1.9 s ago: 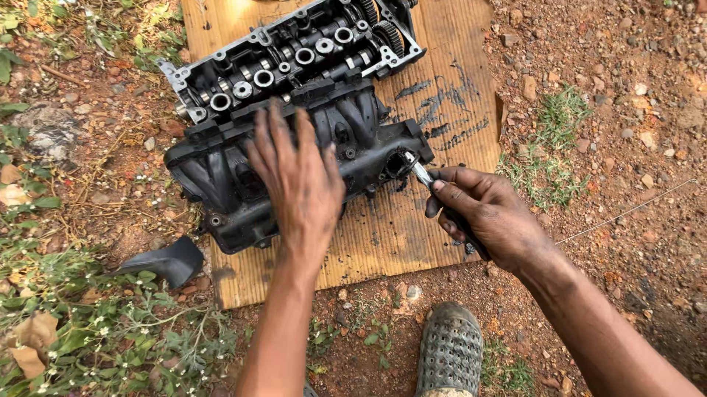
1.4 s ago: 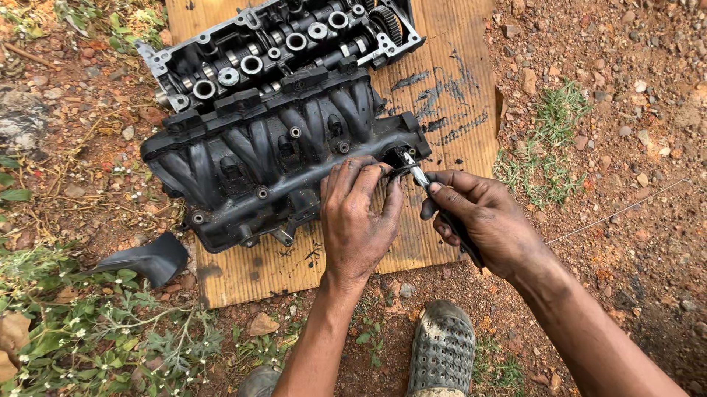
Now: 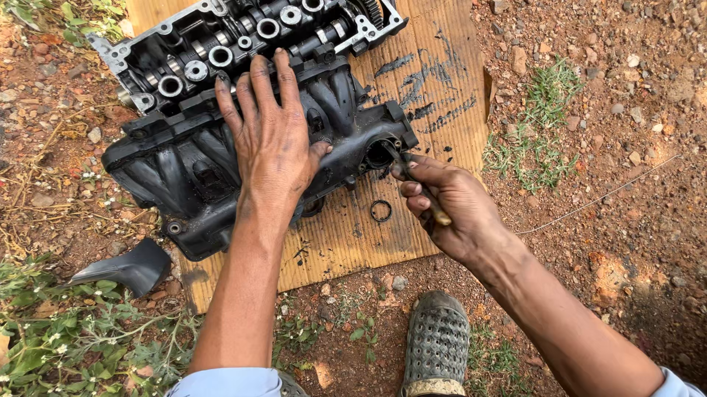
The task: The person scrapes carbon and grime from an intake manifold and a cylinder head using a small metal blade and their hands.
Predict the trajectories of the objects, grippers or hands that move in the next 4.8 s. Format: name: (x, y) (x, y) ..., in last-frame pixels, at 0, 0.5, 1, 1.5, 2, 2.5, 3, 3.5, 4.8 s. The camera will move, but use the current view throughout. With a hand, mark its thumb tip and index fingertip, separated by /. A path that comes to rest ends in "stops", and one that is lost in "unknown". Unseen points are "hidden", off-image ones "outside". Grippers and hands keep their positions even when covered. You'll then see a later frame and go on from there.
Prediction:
black plastic intake manifold: (254, 152) (256, 151) (253, 156) (256, 156) (257, 160) (255, 160) (266, 166) (251, 169) (267, 178)
small knife with dark handle: (418, 185) (382, 192) (394, 195) (395, 199) (403, 200) (470, 175) (482, 192) (415, 188) (409, 188)
left hand: (330, 146)/(280, 55) (330, 145)/(279, 55) (328, 145)/(281, 60) (333, 148)/(286, 61) (334, 147)/(295, 67) (344, 153)/(297, 66) (323, 141)/(304, 66) (312, 145)/(302, 75) (338, 149)/(323, 84)
right hand: (415, 170)/(401, 158) (379, 191)/(378, 165) (395, 198)/(390, 164) (398, 204)/(390, 174) (410, 208)/(390, 181) (470, 185)/(466, 157) (496, 200)/(470, 185) (432, 202)/(413, 170) (420, 192)/(405, 168)

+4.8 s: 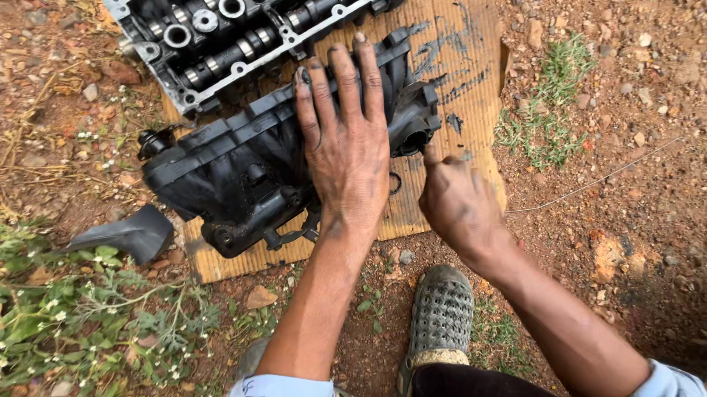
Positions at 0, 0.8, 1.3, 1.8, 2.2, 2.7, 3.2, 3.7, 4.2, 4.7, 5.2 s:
black plastic intake manifold: (292, 149) (288, 150) (297, 156) (305, 151) (310, 151) (307, 149) (305, 147) (298, 147) (297, 148) (287, 148) (285, 149)
small knife with dark handle: (433, 165) (433, 166) (441, 169) (435, 168) (429, 177) (458, 190) (443, 173) (433, 170) (431, 180) (445, 176) (470, 158)
left hand: (361, 121)/(356, 46) (355, 127)/(360, 45) (361, 127)/(360, 51) (371, 125)/(365, 48) (377, 131)/(364, 47) (373, 130)/(357, 43) (359, 119)/(355, 40) (357, 119)/(355, 45) (359, 125)/(355, 51) (358, 124)/(354, 49) (346, 123)/(354, 48)
right hand: (445, 170)/(429, 145) (444, 190)/(427, 137) (445, 177)/(429, 148) (447, 184)/(432, 156) (442, 190)/(431, 160) (460, 168)/(444, 158) (444, 173)/(428, 149) (441, 184)/(417, 151) (441, 200)/(417, 153) (463, 200)/(436, 162) (484, 178)/(468, 155)

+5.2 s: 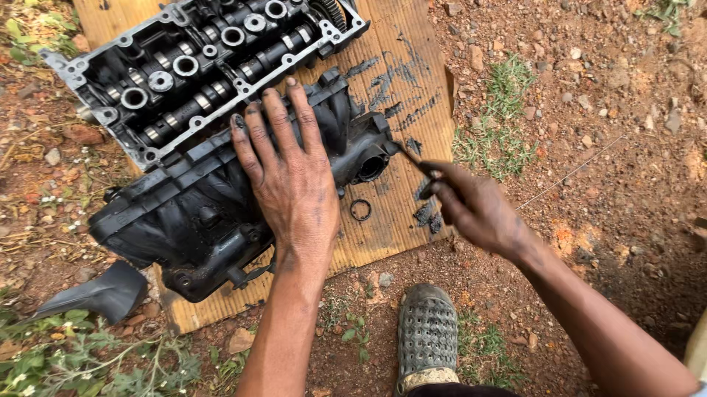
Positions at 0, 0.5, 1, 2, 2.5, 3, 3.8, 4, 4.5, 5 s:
black plastic intake manifold: (243, 187) (245, 187) (242, 181) (251, 185) (261, 193) (269, 185) (267, 194) (265, 193) (265, 203) (273, 202)
small knife with dark handle: (429, 172) (497, 185) (412, 179) (389, 203) (382, 196) (386, 194) (391, 207) (402, 193) (390, 163) (389, 159)
left hand: (303, 155)/(294, 88) (295, 151)/(288, 80) (306, 140)/(286, 76) (308, 150)/(291, 81) (315, 155)/(302, 87) (318, 162)/(322, 81) (329, 152)/(345, 80) (327, 149)/(351, 89) (310, 129)/(294, 91) (318, 143)/(302, 117)
right hand: (443, 189)/(428, 169) (504, 187)/(495, 197) (418, 185)/(429, 194) (386, 175)/(370, 184) (387, 206)/(376, 193) (392, 197)/(398, 215) (389, 206)/(394, 226) (401, 199)/(406, 219) (401, 176)/(402, 184) (396, 183)/(402, 175)

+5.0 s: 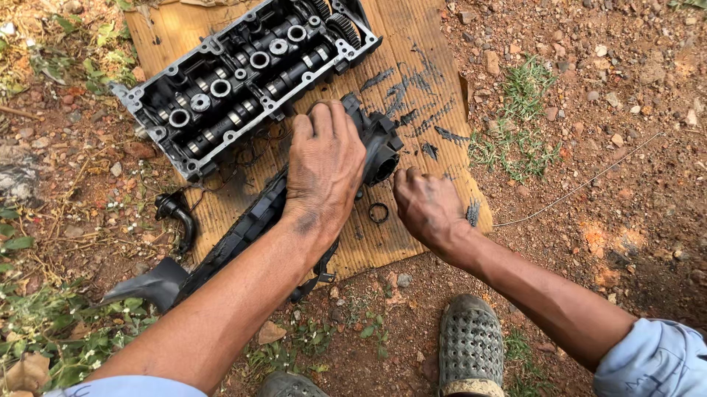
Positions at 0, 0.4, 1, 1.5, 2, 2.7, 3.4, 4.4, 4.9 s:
small knife with dark handle: (401, 168) (401, 166) (406, 176) (404, 176) (404, 177) (403, 181) (398, 189) (418, 209) (416, 201)
left hand: (334, 153)/(319, 131) (332, 151)/(320, 129) (332, 155)/(324, 117) stops
right hand: (408, 191)/(414, 184) (406, 186)/(413, 172) (414, 187)/(418, 181) (417, 189)/(389, 158) (409, 178)/(392, 167) (421, 190)/(392, 168) (415, 192)/(395, 182) (410, 191)/(396, 190) (409, 183)/(404, 184)

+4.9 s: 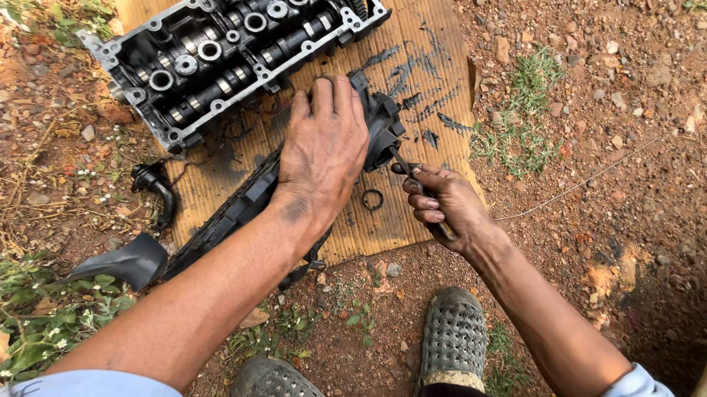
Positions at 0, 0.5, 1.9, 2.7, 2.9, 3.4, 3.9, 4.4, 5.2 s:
black plastic intake manifold: (285, 183) (281, 182) (268, 193) (282, 180) (277, 187) (280, 183) (272, 189) (309, 269) (403, 307)
small knife with dark handle: (422, 192) (444, 210) (425, 230) (401, 170) (400, 169) (397, 180) (460, 186) (457, 225) (461, 242)
left hand: (331, 136)/(328, 90) (330, 121)/(326, 88) (315, 116)/(308, 76) (328, 125)/(320, 83) (346, 121)/(318, 82) (327, 113)/(318, 82) (347, 122)/(306, 107) (358, 220)/(335, 198) (417, 361)/(422, 237)
right hand: (417, 172)/(411, 172) (436, 184)/(413, 179) (430, 235)/(428, 237) (407, 170)/(409, 176) (412, 178)/(404, 151) (400, 176)/(393, 186) (464, 186)/(449, 187) (455, 207)/(447, 215) (477, 247)/(466, 215)

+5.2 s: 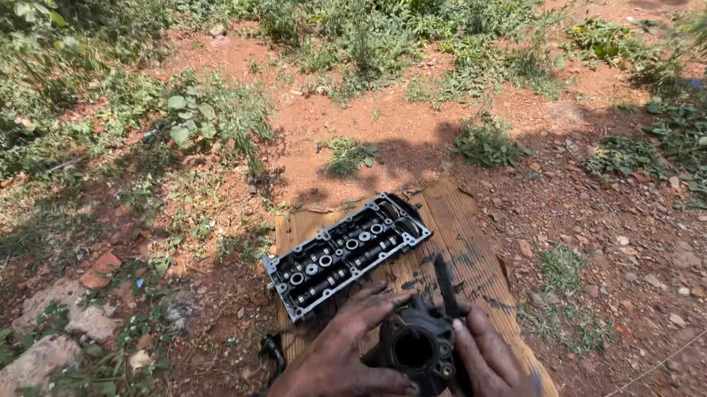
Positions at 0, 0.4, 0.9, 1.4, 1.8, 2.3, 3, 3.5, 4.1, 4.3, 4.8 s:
black plastic intake manifold: (403, 355) (374, 296) (347, 266) (369, 262) (368, 268) (349, 273) (348, 256) (383, 255) (400, 252) (402, 253) (404, 265)
small knife with dark handle: (451, 309) (434, 241) (476, 257) (459, 201) (443, 236) (524, 240) (464, 280) (556, 250) (510, 224) (526, 229) (530, 262)
left hand: (409, 393)/(408, 294) (385, 357)/(402, 234) (391, 301)/(366, 206) (420, 280)/(365, 192) (417, 296)/(384, 199) (390, 307)/(377, 218) (388, 289)/(372, 197) (427, 301)/(412, 200) (455, 295)/(427, 189) (457, 297)/(432, 196) (459, 309)/(438, 206)
right hand: (462, 311)/(454, 288) (440, 255)/(417, 243) (489, 277)/(477, 250) (467, 206)/(488, 203) (459, 254)/(456, 234) (543, 265)/(526, 250) (477, 287)/(466, 270) (570, 261)/(536, 236) (541, 242)/(500, 213) (561, 259)/(531, 222) (545, 290)/(539, 263)

